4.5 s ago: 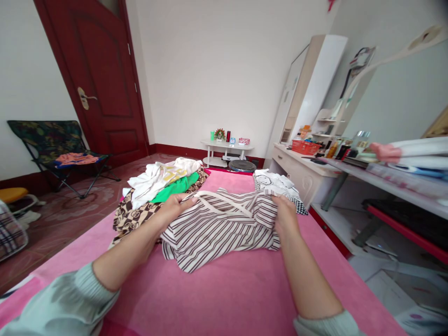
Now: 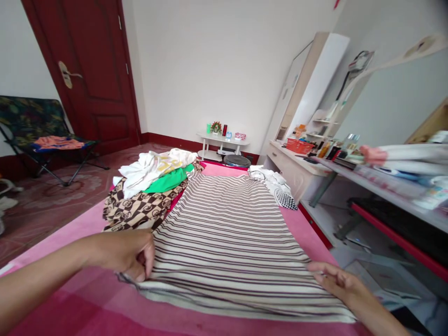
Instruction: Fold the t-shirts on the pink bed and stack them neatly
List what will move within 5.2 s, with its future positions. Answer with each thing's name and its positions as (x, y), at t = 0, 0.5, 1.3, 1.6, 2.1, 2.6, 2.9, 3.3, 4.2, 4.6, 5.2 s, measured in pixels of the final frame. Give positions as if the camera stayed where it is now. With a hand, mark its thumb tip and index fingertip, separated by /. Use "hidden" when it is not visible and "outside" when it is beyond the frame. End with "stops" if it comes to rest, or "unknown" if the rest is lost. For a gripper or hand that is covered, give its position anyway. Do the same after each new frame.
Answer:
cream and brown striped t-shirt: (225, 233) (231, 230) (232, 222) (234, 228) (231, 225) (227, 217) (228, 221) (228, 222) (228, 224) (226, 225) (224, 222)
left hand: (138, 281)/(148, 280) (231, 219)/(230, 207) (235, 209)/(232, 199) unknown
right hand: (314, 274)/(305, 269) (279, 215)/(279, 219) (262, 178)/(263, 181) (273, 177)/(275, 181) (250, 173)/(246, 171) unknown

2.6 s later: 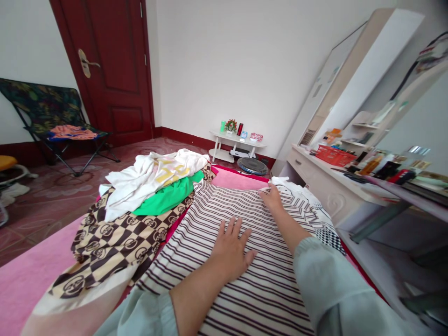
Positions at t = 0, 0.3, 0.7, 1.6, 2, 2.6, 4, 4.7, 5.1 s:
cream and brown striped t-shirt: (245, 261) (245, 264) (244, 265) (245, 272) (242, 270) (238, 262) hidden (247, 246) (244, 249)
left hand: (259, 251)/(252, 229) (258, 251)/(253, 228) (247, 233)/(247, 228) (245, 251)/(240, 250) (240, 219)/(231, 206) unknown

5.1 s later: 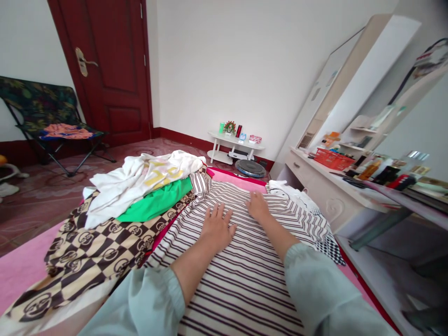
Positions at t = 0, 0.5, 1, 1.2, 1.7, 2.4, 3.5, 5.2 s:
cream and brown striped t-shirt: (238, 257) (235, 258) (232, 254) (236, 258) (237, 282) (235, 323) outside (243, 278)
right hand: (247, 201)/(250, 192) (223, 196)/(219, 194) (211, 189)/(208, 188) (234, 199)/(233, 193) (258, 260)/(260, 238) (286, 312)/(288, 278) (279, 296)/(283, 269) unknown

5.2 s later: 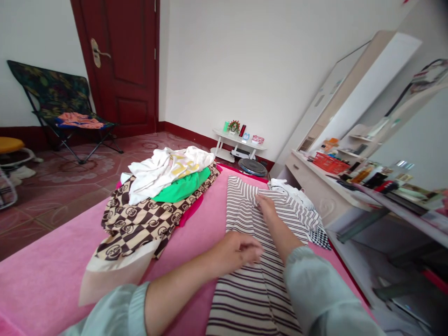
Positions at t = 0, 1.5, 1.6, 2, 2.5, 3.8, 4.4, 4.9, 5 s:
cream and brown striped t-shirt: (255, 245) (274, 279) (275, 279) (276, 283) (277, 286) (259, 267) (258, 247) (264, 256) (261, 256)
left hand: (263, 262)/(266, 257) (235, 285)/(244, 280) unknown

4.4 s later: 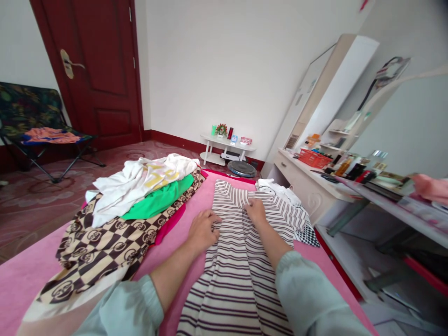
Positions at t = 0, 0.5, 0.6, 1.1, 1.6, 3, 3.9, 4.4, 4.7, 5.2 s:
cream and brown striped t-shirt: (245, 254) (250, 263) (249, 263) (246, 275) (242, 275) (244, 273) (246, 287) (231, 255) (230, 245) (232, 246)
left hand: (214, 230)/(222, 221) (215, 230)/(223, 221) (216, 229)/(221, 221) (212, 244)/(210, 241) (204, 236)/(204, 234) (236, 256)/(237, 234) (241, 218)/(247, 217) (224, 204)/(227, 204) (228, 208)/(229, 206) (230, 209)/(230, 215)

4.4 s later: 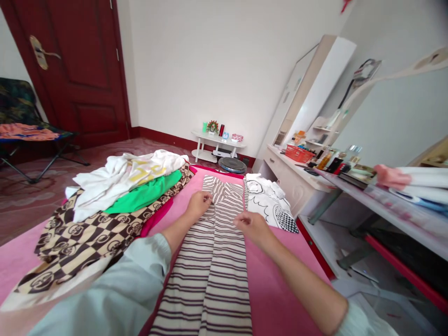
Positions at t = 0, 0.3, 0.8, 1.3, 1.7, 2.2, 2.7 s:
cream and brown striped t-shirt: (216, 243) (216, 236) (219, 236) (217, 235) (218, 236) (219, 235) (215, 252)
left hand: (210, 198)/(213, 197) (214, 200)/(216, 199) (216, 202)/(216, 207) (213, 203)/(215, 200) (211, 204)/(214, 203) (211, 205)/(214, 204) (208, 211)/(215, 203)
right hand: (236, 223)/(234, 225) (229, 183)/(226, 179) (232, 183)/(230, 179) (224, 181)/(221, 179) (234, 188)/(236, 183) (225, 189)/(227, 183) (224, 223)/(224, 209)

